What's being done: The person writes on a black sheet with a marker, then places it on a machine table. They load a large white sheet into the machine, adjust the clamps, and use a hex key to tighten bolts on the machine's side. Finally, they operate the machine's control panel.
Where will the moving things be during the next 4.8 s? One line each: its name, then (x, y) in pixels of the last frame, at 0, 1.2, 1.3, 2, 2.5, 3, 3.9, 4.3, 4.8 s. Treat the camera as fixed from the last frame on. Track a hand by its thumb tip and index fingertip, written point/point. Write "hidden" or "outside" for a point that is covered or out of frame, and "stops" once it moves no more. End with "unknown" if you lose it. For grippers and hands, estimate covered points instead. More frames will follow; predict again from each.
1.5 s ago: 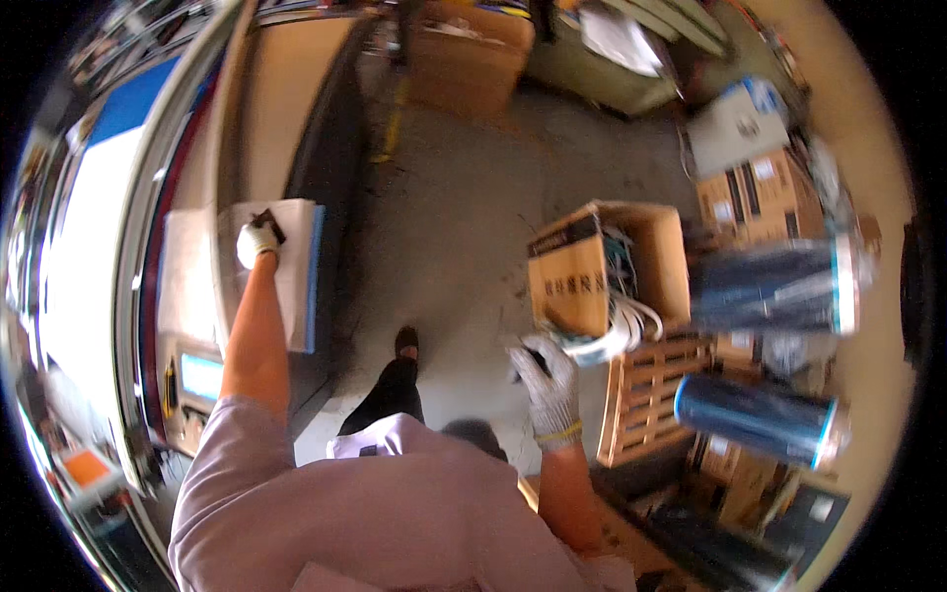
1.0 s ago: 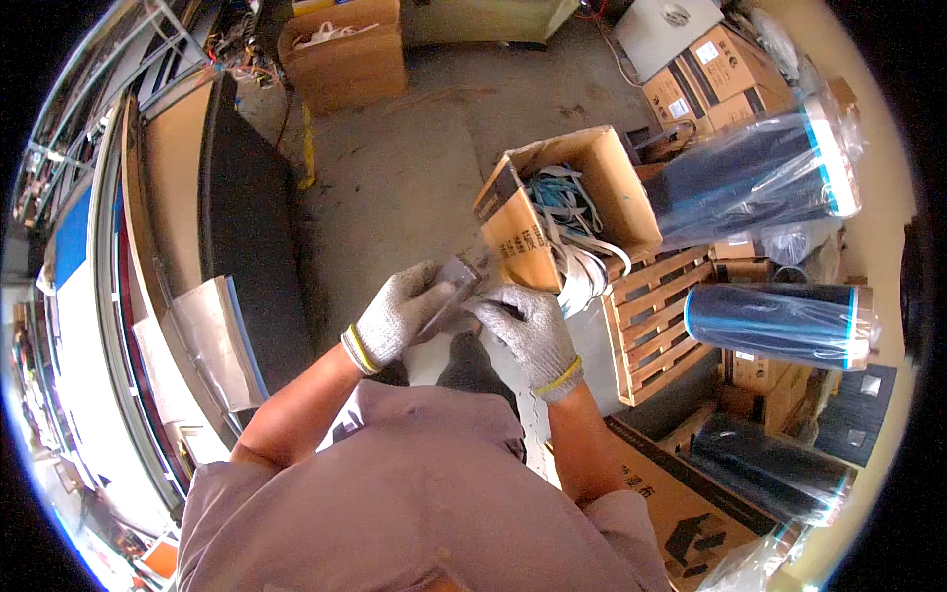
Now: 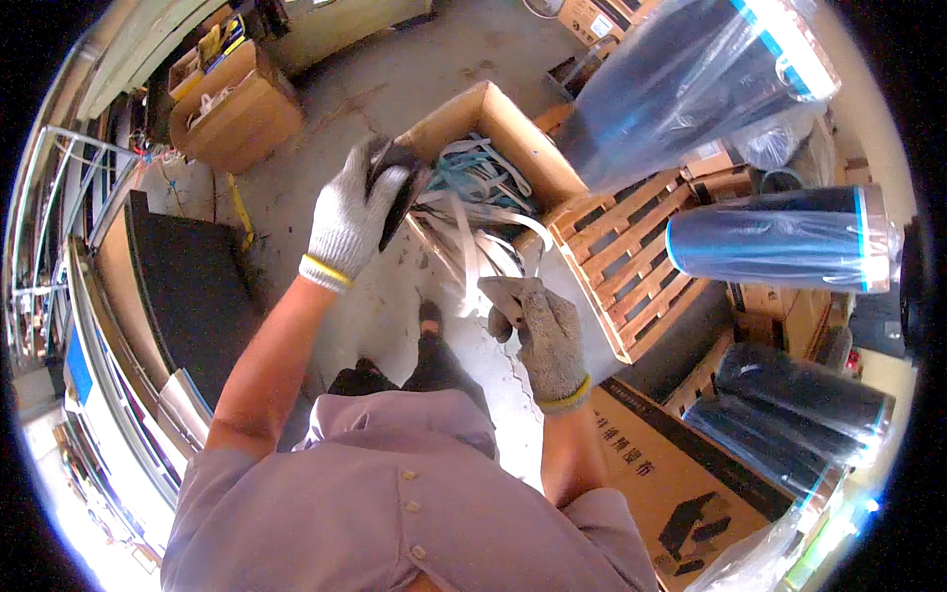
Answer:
dark brown rag: (397, 185) (308, 585) (312, 586) hidden hidden hidden (437, 363) (489, 226) (314, 421)
small steel blade: (503, 292) (293, 573) (298, 574) hidden hidden hidden hidden hidden hidden
small steel blade: hidden hidden hidden hidden (253, 547) (228, 521) (377, 435) (501, 347) (299, 389)
left hand: (398, 171)/(384, 157) (300, 587)/(295, 573) (304, 589)/(300, 575) (298, 572)/(297, 558) (276, 520)/(291, 521) (228, 525)/(236, 515) (451, 355)/(455, 353) (505, 217)/(465, 215) (322, 421)/(301, 409)
right hand: (526, 279)/(483, 289) (257, 532)/(249, 527) (259, 530)/(249, 525) (278, 523)/(276, 517) (244, 549)/(250, 542) (231, 521)/(231, 522) (457, 388)/(452, 372) (520, 349)/(508, 339) (321, 405)/(304, 401)

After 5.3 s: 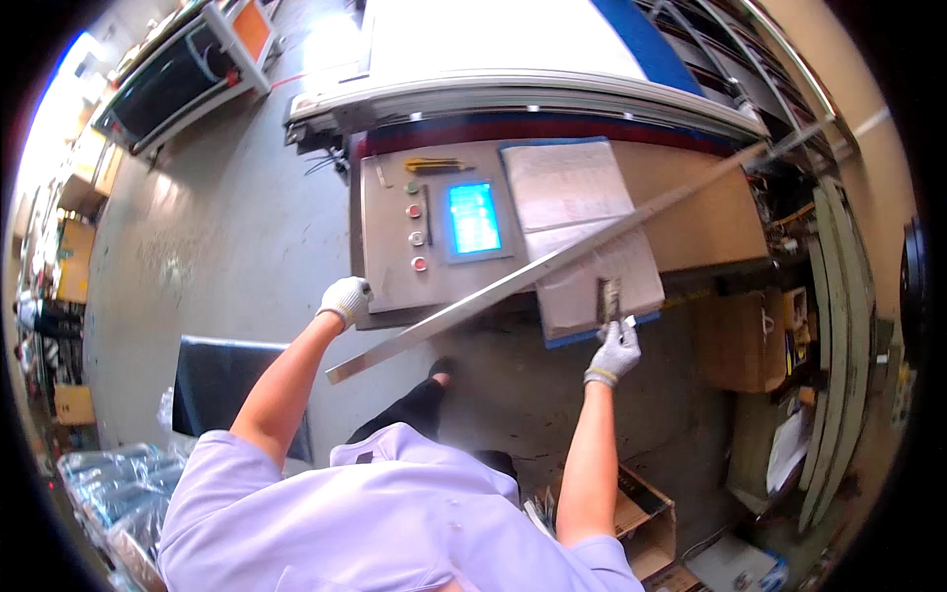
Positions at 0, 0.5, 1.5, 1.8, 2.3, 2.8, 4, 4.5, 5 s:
dark brown rag: (608, 300) (610, 258) (610, 258) (610, 258) (610, 258) hidden hidden hidden hidden
small steel blade: hidden (364, 275) (225, 329) (171, 353) (138, 333) (151, 236) (267, 110) (306, 77) (312, 81)
small steel blade: (629, 323) (503, 302) (251, 342) (175, 336) (136, 318) (150, 224) (259, 120) (343, 147) hidden
left hand: (371, 293)/(368, 295) (373, 281)/(359, 281) (241, 355)/(243, 357) (168, 365)/(171, 367) (134, 334)/(137, 337) (147, 242)/(148, 244) (260, 107)/(267, 112) (297, 75)/(304, 81) (302, 80)/(307, 86)
right hand: (612, 323)/(615, 315) (510, 312)/(506, 309) (277, 361)/(251, 343) (189, 354)/(171, 343) (147, 329)/(134, 320) (161, 240)/(148, 225) (252, 122)/(257, 125) (328, 152)/(330, 163) (335, 160)/(341, 168)

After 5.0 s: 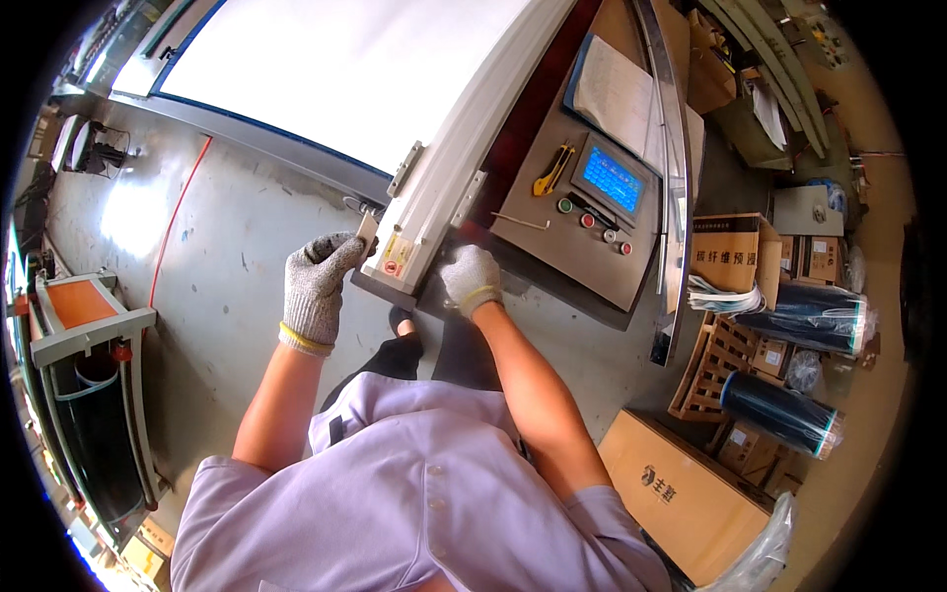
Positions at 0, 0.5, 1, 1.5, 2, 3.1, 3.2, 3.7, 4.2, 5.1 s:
left hand: (355, 246)/(362, 242) (398, 242)/(397, 243) (460, 271)/(474, 252) (447, 248)/(462, 221) (441, 259)/(454, 238) (449, 275)/(448, 251) (447, 277)/(444, 255) stops
right hand: (448, 265)/(454, 264) (445, 242)/(452, 244) (490, 263)/(477, 257) (497, 185)/(499, 184) (477, 166)/(480, 163) (444, 218)/(430, 220) (443, 219)/(430, 219) (441, 220)/(426, 218) (441, 221)/(427, 214) (442, 219)/(430, 211)

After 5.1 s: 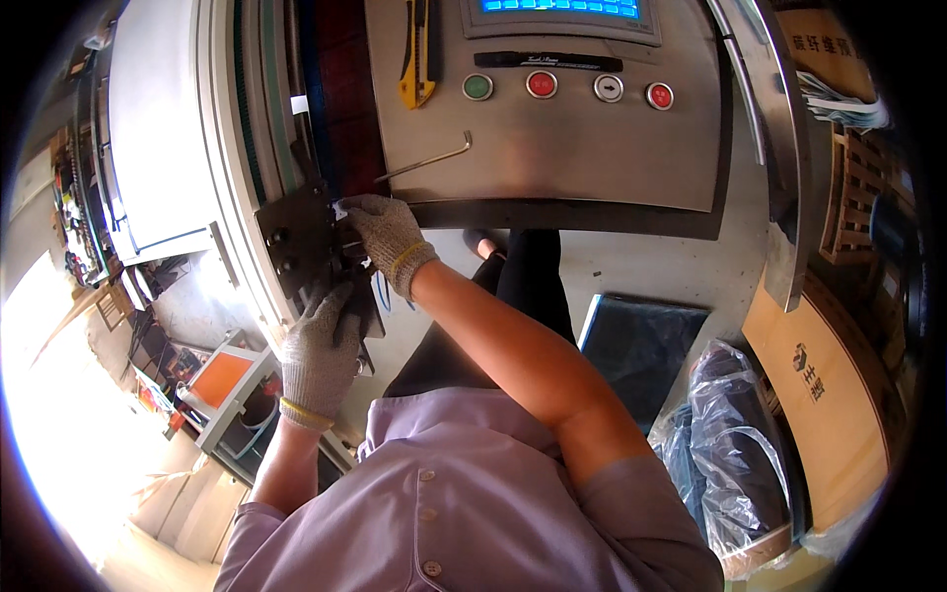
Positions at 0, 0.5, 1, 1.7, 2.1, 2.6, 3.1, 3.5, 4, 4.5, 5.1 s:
left hand: (350, 319)/(348, 290) (348, 318)/(346, 288) (311, 241)/(315, 205) (346, 328)/(342, 300) (343, 322)/(335, 285) (345, 323)/(341, 289) (348, 317)/(339, 286) stops

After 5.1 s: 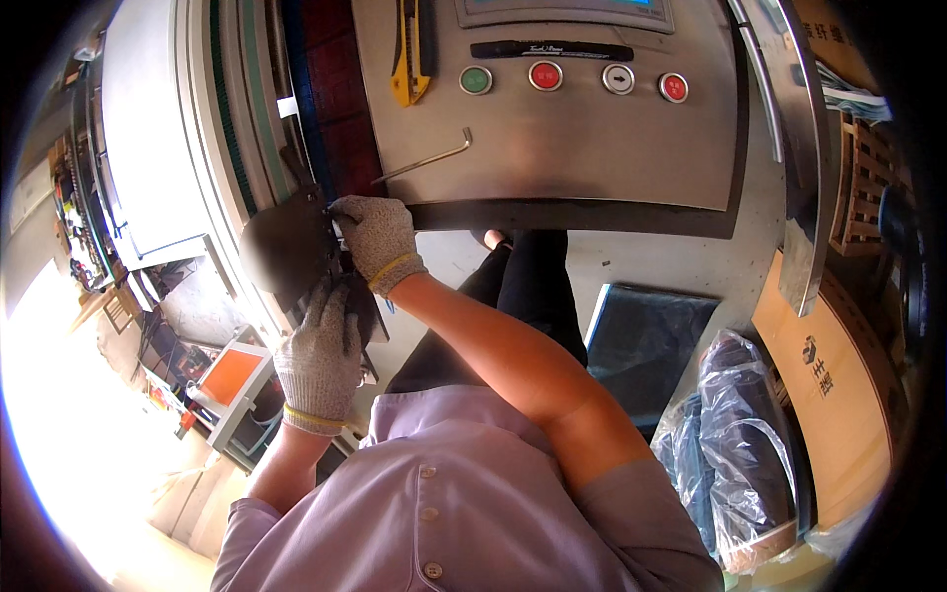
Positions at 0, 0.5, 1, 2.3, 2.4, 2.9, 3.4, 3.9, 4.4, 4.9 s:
metal hex key: (425, 163) (425, 163) (425, 163) (403, 184) (413, 202) (402, 208) (364, 174) (356, 174) (343, 179) (323, 176)
left hand: (349, 320)/(338, 290) (344, 318)/(337, 291) (347, 317)/(337, 290) (359, 297)/(353, 290) (358, 298)/(351, 290) (354, 299)/(346, 288) (290, 222)/(293, 182) (317, 267)/(312, 237) (349, 325)/(337, 289) (346, 322)/(336, 291)
right hand: (339, 215)/(338, 206) (338, 216)/(335, 206) (340, 216)/(335, 207) (443, 212)/(437, 194) (439, 214)/(433, 198) (415, 211)/(406, 199) (389, 209)/(387, 212) (382, 208)/(381, 210) (370, 210)/(370, 210) (346, 207)/(352, 206)

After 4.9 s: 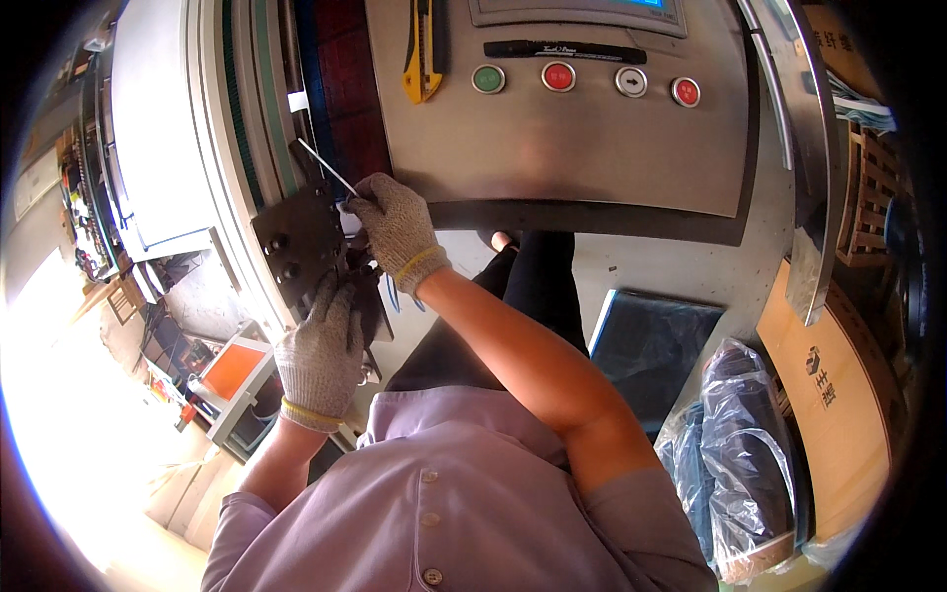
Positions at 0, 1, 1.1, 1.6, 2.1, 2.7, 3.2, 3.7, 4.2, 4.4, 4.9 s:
metal hex key: (331, 172) (358, 193) (367, 192) (390, 211) (380, 208) (375, 200) (383, 201) (406, 219) (395, 226) (391, 228) (389, 191)
left hand: (350, 319)/(341, 287) (354, 312)/(348, 291) (354, 311)/(348, 291) (357, 309)/(350, 295) (360, 307)/(353, 293) (361, 306)/(351, 292) stops
right hand: (354, 204)/(359, 202) (393, 211)/(403, 199) (408, 214)/(417, 204) (427, 216)/(421, 204) (421, 215)/(409, 199) (420, 209)/(408, 193) (411, 204)/(418, 220) (448, 222)/(437, 208) (437, 236)/(432, 217) (437, 241)/(432, 226) (431, 196)/(424, 183)

